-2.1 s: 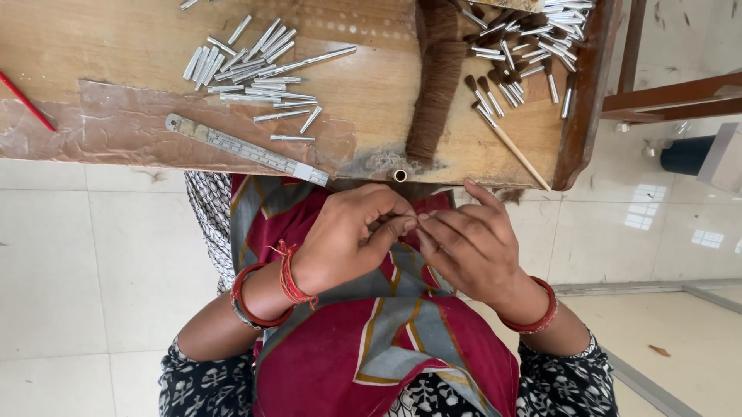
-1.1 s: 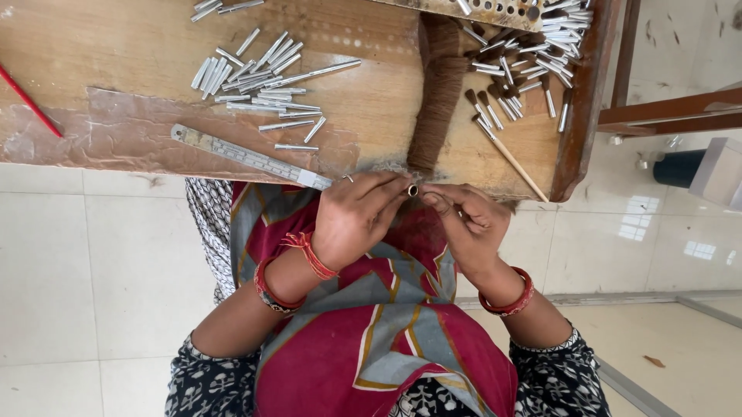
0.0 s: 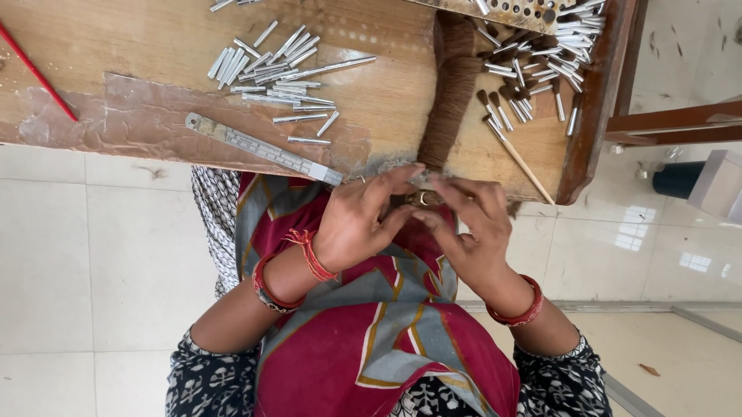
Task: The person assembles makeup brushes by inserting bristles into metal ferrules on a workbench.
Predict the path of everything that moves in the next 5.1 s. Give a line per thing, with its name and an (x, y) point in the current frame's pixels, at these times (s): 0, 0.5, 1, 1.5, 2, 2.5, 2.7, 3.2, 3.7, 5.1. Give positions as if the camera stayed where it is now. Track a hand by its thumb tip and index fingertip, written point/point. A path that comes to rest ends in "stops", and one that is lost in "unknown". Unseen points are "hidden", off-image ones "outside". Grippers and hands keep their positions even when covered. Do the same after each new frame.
small brass cup mould: (422, 198) (426, 190) (424, 190) (423, 186) (423, 186) (423, 186) (419, 180) stops
silver metal ferrule: (328, 123) (328, 123) (328, 123) (328, 123) (328, 123) (328, 123) (328, 123) (328, 123) (328, 123) (418, 220)
small tuft of brown bristles: hidden hidden hidden hidden (424, 184) (431, 188) (428, 215) (430, 221) (417, 227) (430, 223)
left hand: (410, 211)/(415, 162) (414, 210)/(406, 178) (420, 204)/(409, 180) (416, 198)/(412, 182) (412, 197)/(412, 179) (424, 217)/(414, 191) (416, 218)/(427, 217) (415, 222)/(418, 223) (412, 230)/(413, 232) (403, 213)/(411, 206)
right hand: (419, 215)/(447, 173) (426, 194)/(427, 176) (430, 200)/(427, 178) (430, 199)/(427, 176) (422, 196)/(424, 172) (441, 196)/(441, 186) (442, 218)/(438, 212) (447, 223)/(444, 214) (423, 239)/(421, 217) (442, 231)/(444, 221)

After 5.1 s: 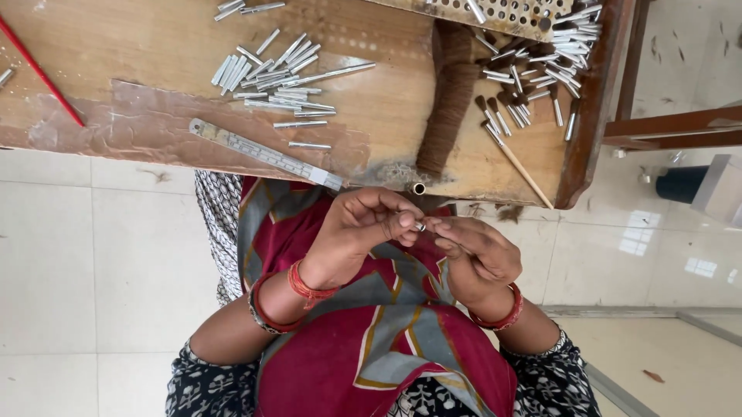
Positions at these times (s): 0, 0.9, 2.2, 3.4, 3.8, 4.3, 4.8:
silver metal ferrule: (417, 226) (416, 223) (421, 227) (414, 211) (397, 173) (403, 172) (408, 177)
wooden-handled brush with metal tip: (518, 164) (518, 164) (518, 164) (518, 164) (506, 163) (448, 208) (446, 212)
left hand: (403, 218)/(411, 211) (405, 214)/(404, 208) (407, 221)/(407, 216) (412, 219)/(414, 205) (393, 179)/(396, 166) (397, 181)/(398, 167) (400, 184)/(400, 171)
right hand: (441, 237)/(443, 227) (432, 233)/(431, 220) (434, 237)/(432, 218) (428, 224)/(436, 206) (505, 165)/(508, 153) (450, 215)/(450, 201) (444, 212)/(444, 199)

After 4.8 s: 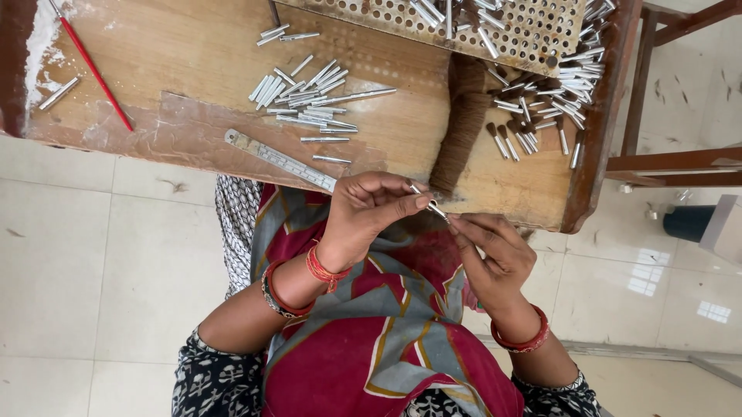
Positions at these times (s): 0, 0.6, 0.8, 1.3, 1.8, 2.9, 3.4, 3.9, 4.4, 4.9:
silver metal ferrule: (422, 196) (437, 221) (435, 224) (436, 226) (429, 225) (365, 205) hidden hidden hidden hidden
wooden-handled brush with metal tip: (457, 229) (524, 177) stops
small tuft of brown bristles: hidden hidden hidden hidden (431, 221) (360, 200) hidden hidden hidden hidden
left hand: (415, 201)/(416, 189) (431, 229)/(431, 216) (435, 235)/(434, 222) (435, 239)/(434, 225) (424, 239)/(417, 218) (320, 207)/(332, 186) (372, 191)/(372, 174) (450, 182)/(454, 175) (452, 182)/(457, 165) (449, 189)/(455, 170)
right hand: (455, 230)/(455, 217) (445, 228)/(447, 208) (445, 226)/(446, 217) (444, 224)/(450, 220) (429, 233)/(438, 223) (377, 216)/(369, 201) (485, 182)/(485, 165) (479, 228)/(456, 207) (466, 217)/(460, 201) (456, 213)/(457, 205)

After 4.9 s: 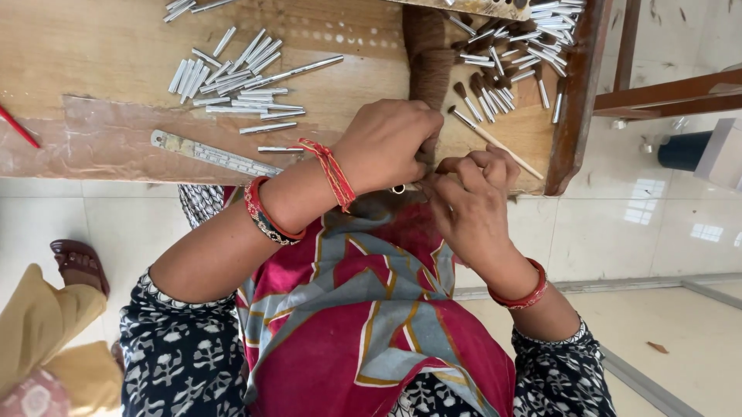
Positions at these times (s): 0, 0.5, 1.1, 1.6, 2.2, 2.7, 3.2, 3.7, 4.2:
small tuft of brown bristles: (421, 182) (418, 181) (412, 218) (412, 229) (420, 195) (413, 192) hidden hidden hidden
left hand: (417, 163)/(421, 141) (423, 155)/(417, 136) (401, 228)/(403, 210) (409, 234)/(405, 230) (400, 201)/(392, 168) (398, 198)/(410, 179) (398, 200)/(403, 156) (394, 206)/(390, 149) (401, 208)/(394, 175)
right hand: (427, 189)/(427, 181) (428, 193)/(423, 179) (423, 217)/(424, 215) (411, 241)/(418, 220) (434, 198)/(434, 189) (422, 200)/(419, 181) (416, 213)/(420, 186) (413, 195)/(414, 176) (415, 193)/(414, 176)

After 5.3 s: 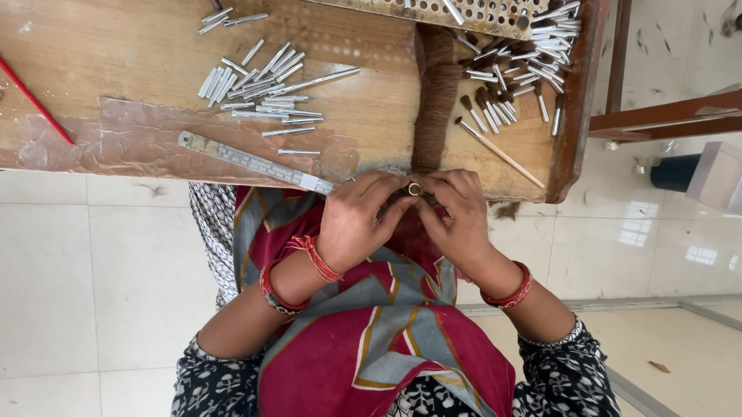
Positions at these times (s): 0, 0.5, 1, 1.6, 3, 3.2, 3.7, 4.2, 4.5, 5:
silver metal ferrule: (299, 152) (299, 152) (299, 152) (299, 152) (299, 152) (299, 152) (397, 227) (408, 229) (398, 220) (398, 218)
small tuft of brown bristles: hidden (413, 187) (417, 187) (420, 226) hidden hidden (416, 235) (422, 237) (414, 230) (417, 227)
left hand: (408, 200)/(402, 184) (403, 199)/(400, 182) (412, 210)/(400, 180) (407, 226)/(418, 227) (314, 166)/(314, 158) (276, 155)/(285, 139) (389, 217)/(387, 207) (397, 219)/(397, 213) (391, 214)/(387, 207) (391, 216)/(386, 212)
right hand: (419, 200)/(416, 180) (412, 201)/(412, 174) (423, 190)/(421, 180) (431, 228)/(428, 219) (418, 231)/(412, 221) (418, 231)/(409, 221) (433, 234)/(430, 228) (427, 237)/(427, 228) (419, 231)/(416, 218) (424, 234)/(416, 214)

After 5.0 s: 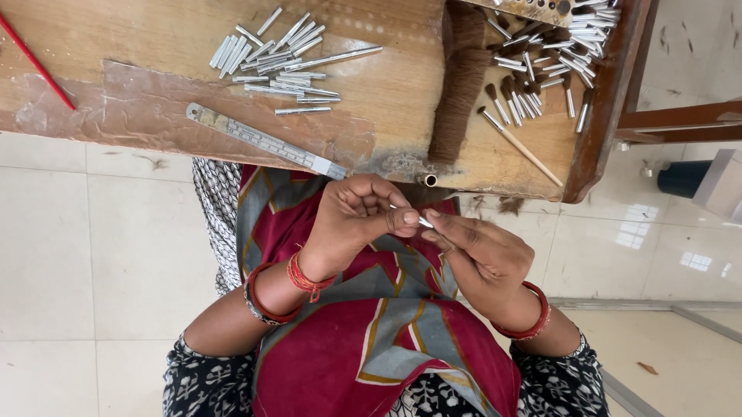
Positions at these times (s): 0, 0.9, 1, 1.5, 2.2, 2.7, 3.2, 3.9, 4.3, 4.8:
silver metal ferrule: (417, 218) (419, 222) (420, 222) (419, 218) (461, 242) (407, 192) (397, 169) (412, 180) (410, 166) (439, 204)
wooden-handled brush with metal tip: (521, 147) (521, 147) (521, 147) (521, 147) (521, 147) (521, 147) (502, 183) (460, 218) (506, 177) (533, 156)
left hand: (408, 214)/(404, 209) (410, 221)/(407, 214) (408, 223)/(403, 213) (404, 222)/(401, 211) (365, 170)/(365, 147) (400, 192)/(412, 179) (392, 171)/(396, 163) (410, 189)/(406, 180) (405, 176)/(409, 155) (431, 218)/(429, 206)
right hand: (441, 236)/(436, 214) (444, 239)/(441, 220) (443, 237)/(441, 220) (422, 250)/(440, 213) (468, 242)/(481, 247) (469, 201)/(482, 189) (494, 187)/(496, 173) (455, 215)/(452, 198) (499, 172)/(502, 166) (444, 212)/(446, 200)

